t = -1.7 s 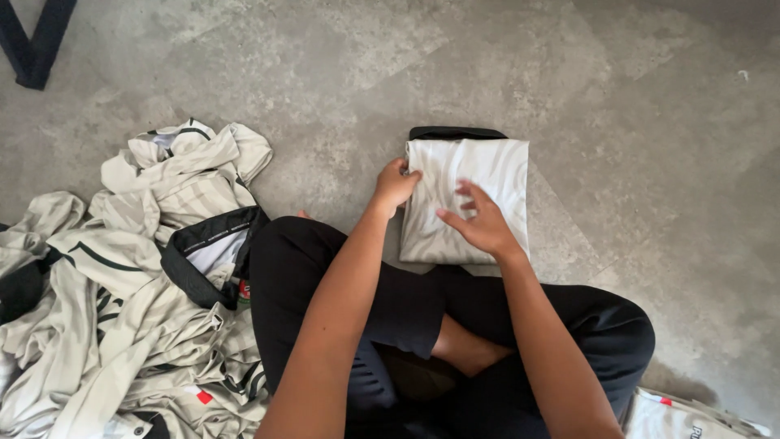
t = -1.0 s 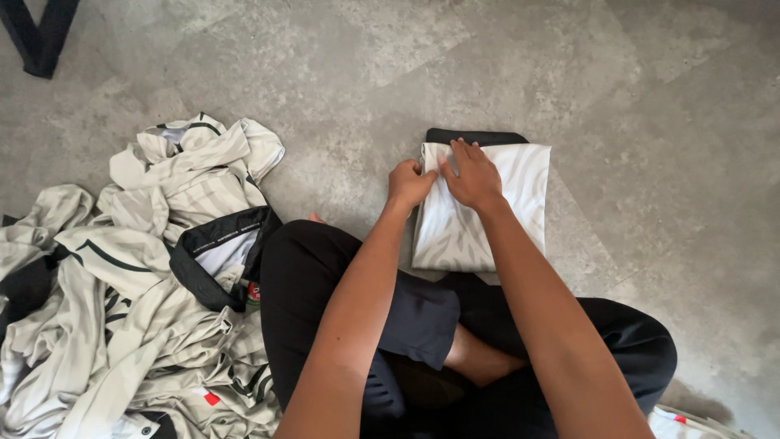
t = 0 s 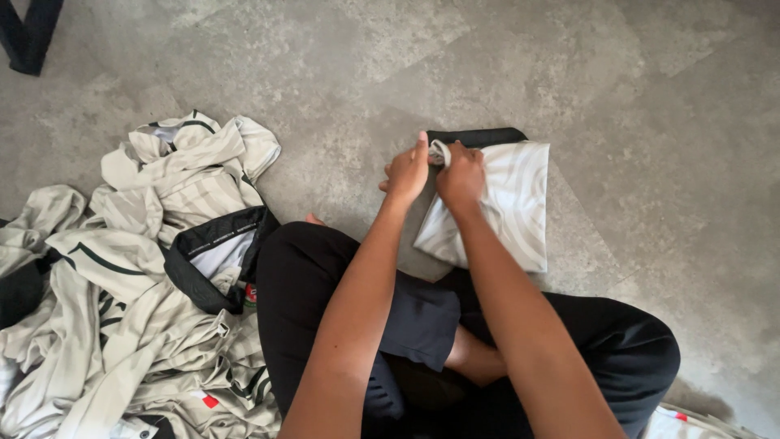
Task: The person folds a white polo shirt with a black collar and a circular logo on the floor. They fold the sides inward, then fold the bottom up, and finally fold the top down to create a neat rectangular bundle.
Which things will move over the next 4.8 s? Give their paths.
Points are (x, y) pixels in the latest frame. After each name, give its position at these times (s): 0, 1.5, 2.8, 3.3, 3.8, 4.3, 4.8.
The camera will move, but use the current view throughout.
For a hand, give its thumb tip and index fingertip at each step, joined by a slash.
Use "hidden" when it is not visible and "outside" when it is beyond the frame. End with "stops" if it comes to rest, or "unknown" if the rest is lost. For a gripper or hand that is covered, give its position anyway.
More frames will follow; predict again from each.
white polo shirt with black collar: (487, 201) (494, 172) (485, 189) (486, 180) stops
left hand: (423, 132)/(429, 156) (425, 116)/(444, 121) (445, 171)/(436, 161) (501, 142)/(486, 139) (502, 148)/(493, 140) (496, 153)/(495, 143) (499, 145)/(492, 152)
right hand: (452, 166)/(449, 154) (542, 139)/(532, 131) (531, 178)/(545, 161) (517, 143)/(509, 155) (507, 153)/(518, 147) (508, 150)/(522, 143) (513, 136)/(510, 144)

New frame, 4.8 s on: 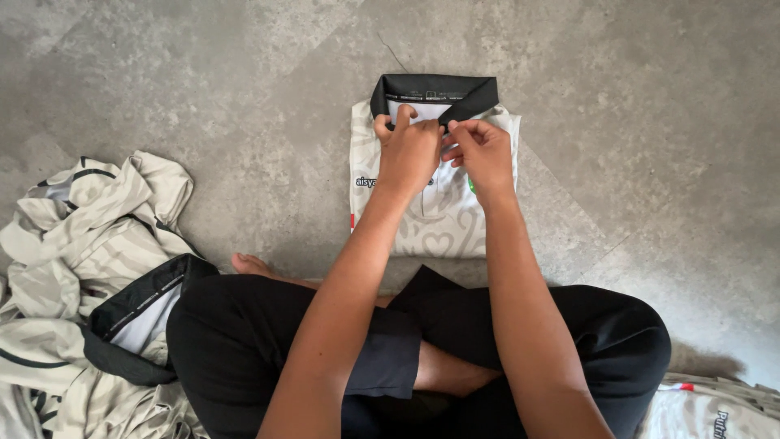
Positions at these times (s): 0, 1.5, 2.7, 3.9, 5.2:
left hand: (440, 132)/(435, 141) (428, 140)/(434, 139) (435, 146)/(433, 120) (366, 116)/(356, 113) (407, 121)/(412, 121)
right hand: (450, 123)/(450, 132) (443, 126)/(444, 136) (449, 132)/(449, 134) (506, 125)/(512, 126) (426, 132)/(426, 119)

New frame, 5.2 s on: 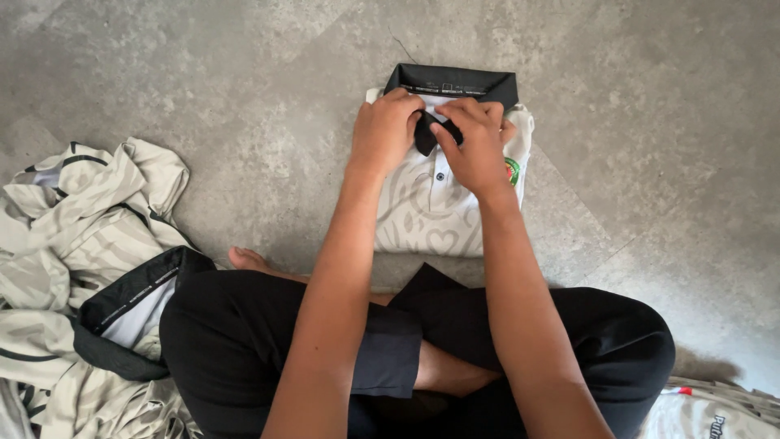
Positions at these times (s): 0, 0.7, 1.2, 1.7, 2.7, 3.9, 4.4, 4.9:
left hand: (416, 115)/(421, 115) (395, 91)/(399, 91) (401, 79)/(399, 78) (403, 70)/(400, 68) (442, 122)/(441, 129) (451, 124)/(448, 124) (452, 122)/(448, 117) (449, 125)/(453, 118)
right hand: (436, 128)/(436, 113) (442, 127)/(441, 122) (448, 124)/(442, 117) (446, 123)/(443, 117) (461, 126)/(454, 106) (468, 120)/(472, 98) (464, 120)/(459, 114) (469, 121)/(476, 104)

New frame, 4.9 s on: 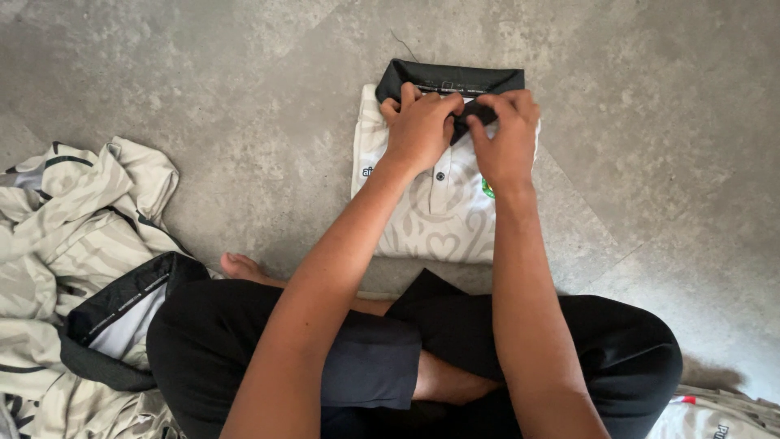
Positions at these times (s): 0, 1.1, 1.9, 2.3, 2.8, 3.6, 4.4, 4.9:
left hand: (449, 124)/(454, 118) (456, 146)/(454, 122) (456, 145)/(456, 121) (457, 134)/(455, 123) (454, 145)/(455, 124) (404, 98)/(410, 96) (397, 81)/(392, 64) (396, 65)/(390, 66)
right hand: (472, 121)/(479, 103) (458, 138)/(475, 113) (457, 135)/(483, 111) (467, 137)/(478, 114) (479, 127)/(478, 113) (437, 128)/(435, 111) (445, 131)/(438, 123) (446, 128)/(439, 127)

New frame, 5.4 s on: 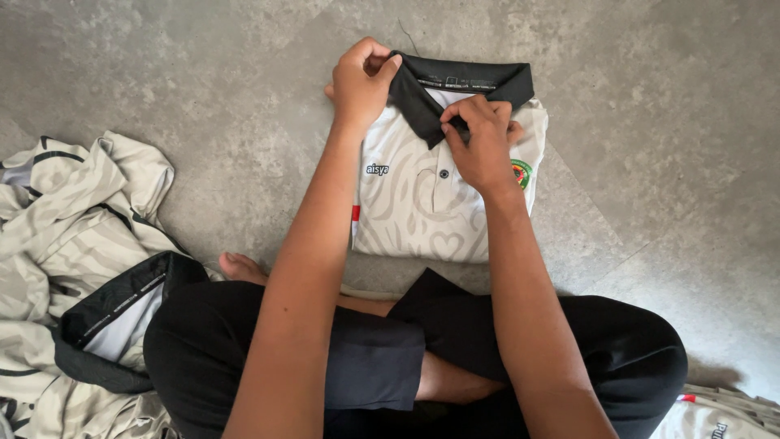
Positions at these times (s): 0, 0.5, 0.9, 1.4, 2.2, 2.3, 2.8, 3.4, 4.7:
left hand: (396, 58)/(392, 67) (366, 83)/(355, 82) (377, 174)/(359, 162) (407, 229)/(398, 220) (453, 127)/(445, 110) (459, 129)/(453, 107) (454, 131)/(452, 126) (464, 130)/(455, 123) (452, 121)/(444, 126)
right hand: (451, 127)/(444, 124) (502, 117)/(509, 104) (524, 178)/(530, 170) (471, 219)/(470, 209) (470, 120)/(479, 117) (467, 123)/(480, 117) (470, 124)/(489, 116) (470, 122)/(468, 109) (463, 116)/(463, 120)

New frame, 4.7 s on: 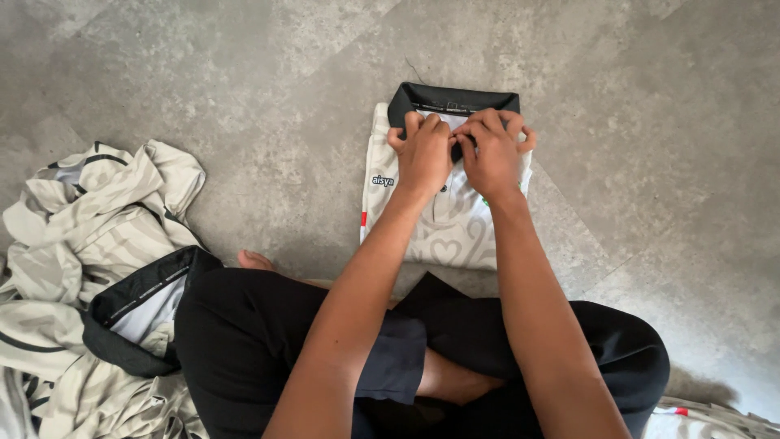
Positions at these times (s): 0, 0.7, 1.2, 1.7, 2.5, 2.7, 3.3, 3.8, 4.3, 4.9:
left hand: (453, 139)/(446, 144) (451, 141)/(446, 141) (456, 145)/(450, 148) (447, 147)/(446, 153) (454, 140)/(447, 150) (449, 136)/(445, 151) (443, 136)/(440, 148) (463, 136)/(445, 106) (376, 123)/(351, 130) (398, 233)/(368, 221)
right hand: (462, 135)/(462, 138) (461, 133)/(463, 135) (467, 131)/(469, 133) (550, 101)/(546, 106) (464, 127)/(462, 134) (466, 126)/(463, 132) (459, 127)/(461, 130) (517, 102)/(517, 93) (531, 136)/(551, 131) (488, 230)/(516, 228)

